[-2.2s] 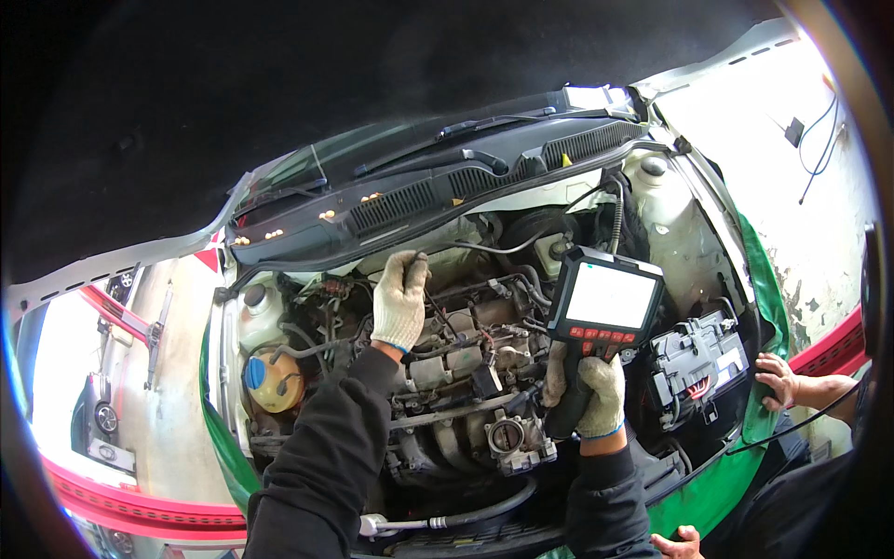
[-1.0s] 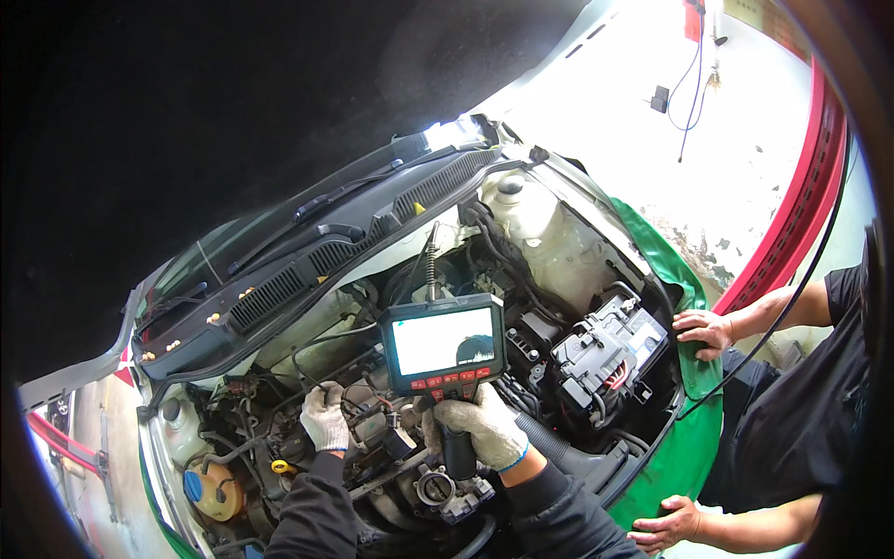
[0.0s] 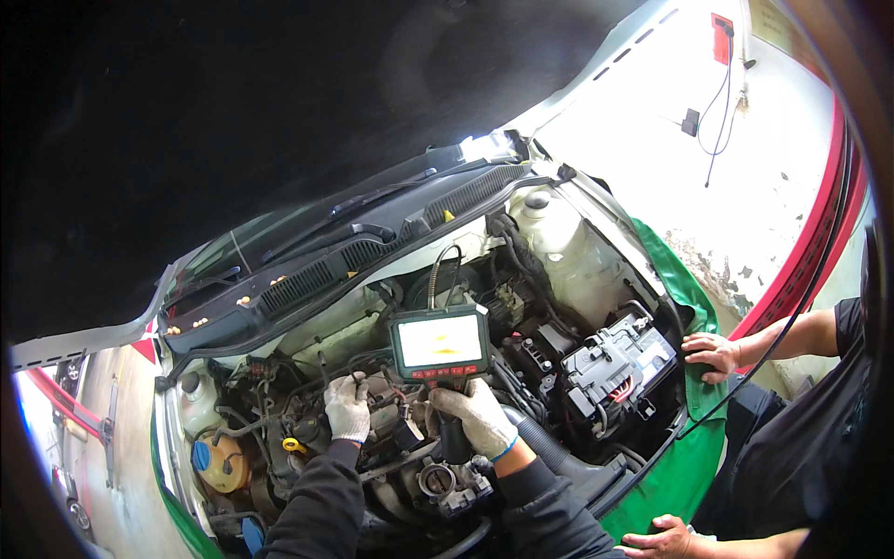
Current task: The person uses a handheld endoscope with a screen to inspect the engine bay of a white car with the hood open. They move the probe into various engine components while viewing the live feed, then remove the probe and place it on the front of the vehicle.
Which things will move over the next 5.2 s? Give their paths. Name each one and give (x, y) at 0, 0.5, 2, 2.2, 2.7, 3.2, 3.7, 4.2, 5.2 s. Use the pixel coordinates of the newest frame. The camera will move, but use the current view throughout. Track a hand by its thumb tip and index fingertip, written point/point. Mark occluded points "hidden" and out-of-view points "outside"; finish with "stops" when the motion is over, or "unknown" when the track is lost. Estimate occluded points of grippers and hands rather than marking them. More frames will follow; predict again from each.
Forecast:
black handheld endoscope monitor with red buttons: (441, 349) (438, 357) (439, 360) (439, 360) (438, 359) (437, 359) (438, 358) (437, 366) (431, 368)
black flexible endoscope probe cable: (352, 359) (357, 359) (362, 364) (360, 364) (360, 364) (361, 364) (361, 364) (368, 372) (371, 374)
right hand: (433, 396)/(423, 388) (431, 405)/(421, 399) (435, 409)/(421, 405) (435, 409)/(422, 404) (433, 410)/(422, 400) (434, 406)/(420, 405) (435, 410)/(422, 406) (424, 424)/(415, 405) (426, 413)/(415, 402)

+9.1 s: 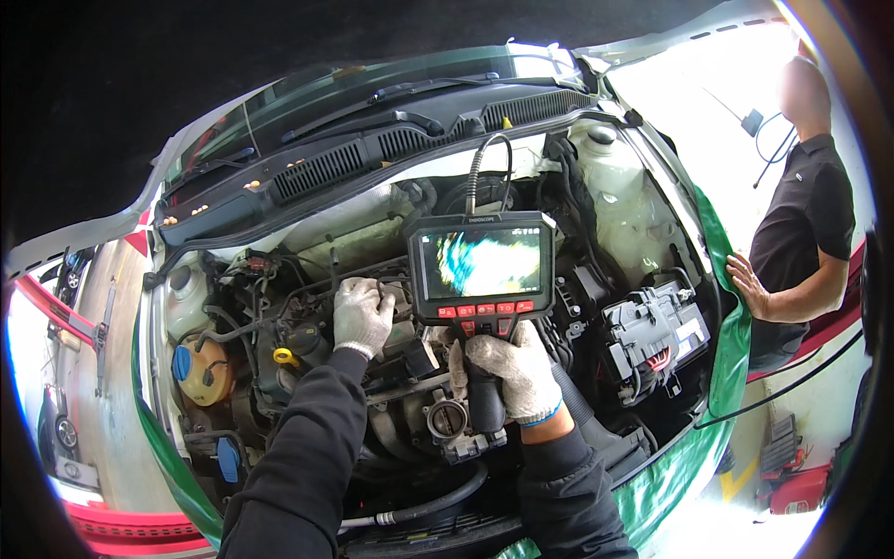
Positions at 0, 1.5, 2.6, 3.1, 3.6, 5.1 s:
black flexible endoscope probe cable: (383, 282) (385, 295) (338, 260) (338, 263) (342, 266) (344, 275)
left hand: (391, 297)/(382, 300) (387, 300)/(385, 296) (332, 284)/(363, 293) (335, 292)/(359, 289) (349, 294)/(366, 291) (358, 299)/(369, 295)
right hand: (469, 349)/(454, 323) (468, 347)/(450, 328) (462, 340)/(450, 327) (459, 339)/(448, 326) (472, 331)/(457, 326) (473, 333)/(456, 322)

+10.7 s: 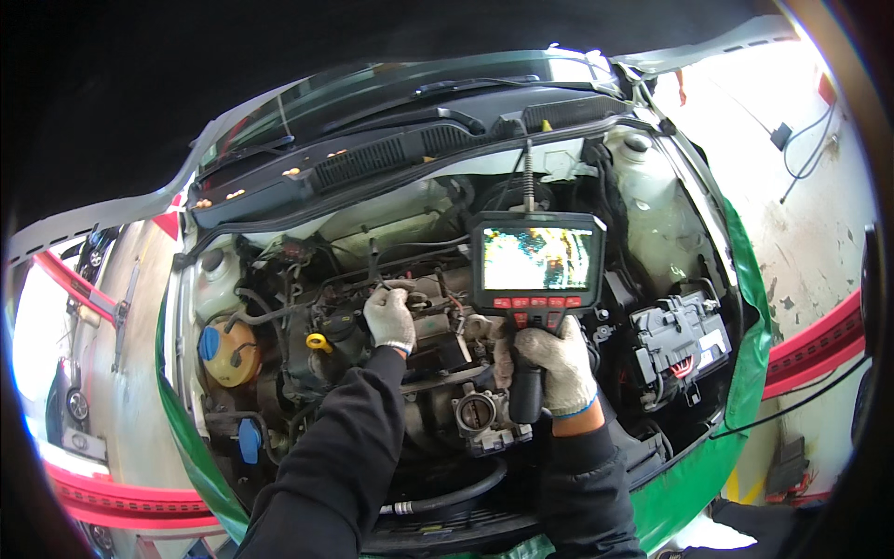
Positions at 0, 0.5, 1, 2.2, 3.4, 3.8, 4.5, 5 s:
black handheld endoscope monitor with red buttons: (536, 271) (543, 272) (542, 272) (541, 271) (540, 271) (542, 271) (567, 262) (613, 248)
black flexible endoscope probe cable: (384, 264) (392, 252) (392, 252) (391, 251) (391, 250) (392, 252) (399, 251) (404, 254)
right hand: (518, 334)/(500, 314) (528, 340)/(506, 318) (528, 333)/(503, 321) (528, 334)/(504, 323) (526, 339)/(504, 321) (526, 335)/(503, 323) (562, 324)/(527, 312) (617, 311)/(568, 296)

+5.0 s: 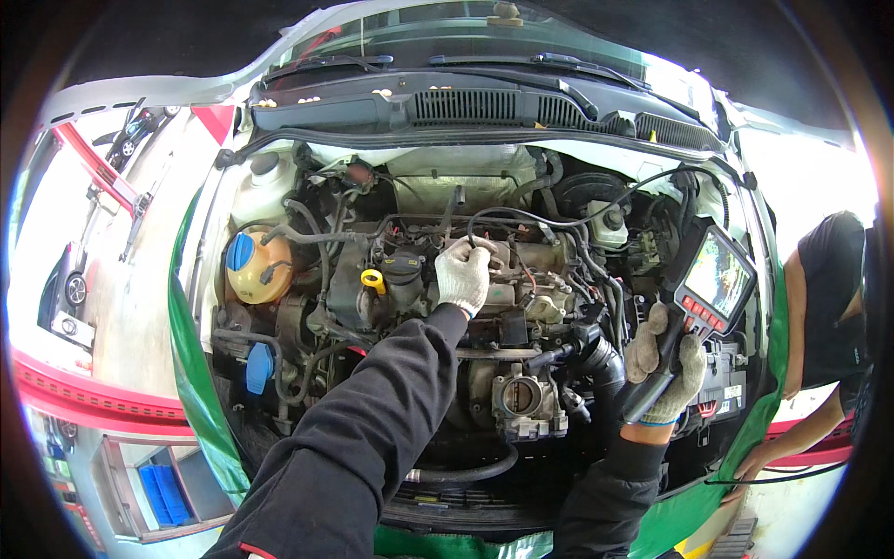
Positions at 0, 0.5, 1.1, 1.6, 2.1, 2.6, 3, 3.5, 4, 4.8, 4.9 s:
black handheld endoscope monitor with red buttons: (712, 282) (716, 287) (692, 289) (650, 285) (644, 283) (642, 282) (645, 285) (644, 285) (649, 286) stops
black flexible endoscope probe cable: (483, 212) (490, 214) (487, 215) (464, 215) stops
left hand: (481, 250)/(492, 250) (485, 249)/(495, 253) (480, 253)/(490, 252) (466, 246)/(476, 247) stops
right hand: (700, 340)/(658, 311) (698, 336)/(665, 324) (665, 349)/(634, 317) (624, 347)/(610, 312) (612, 344)/(602, 320) (606, 347)/(602, 317) (608, 350)/(602, 324) (611, 351)/(605, 318) (612, 350)/(606, 320) (621, 351)/(608, 321) (621, 352)/(608, 322)

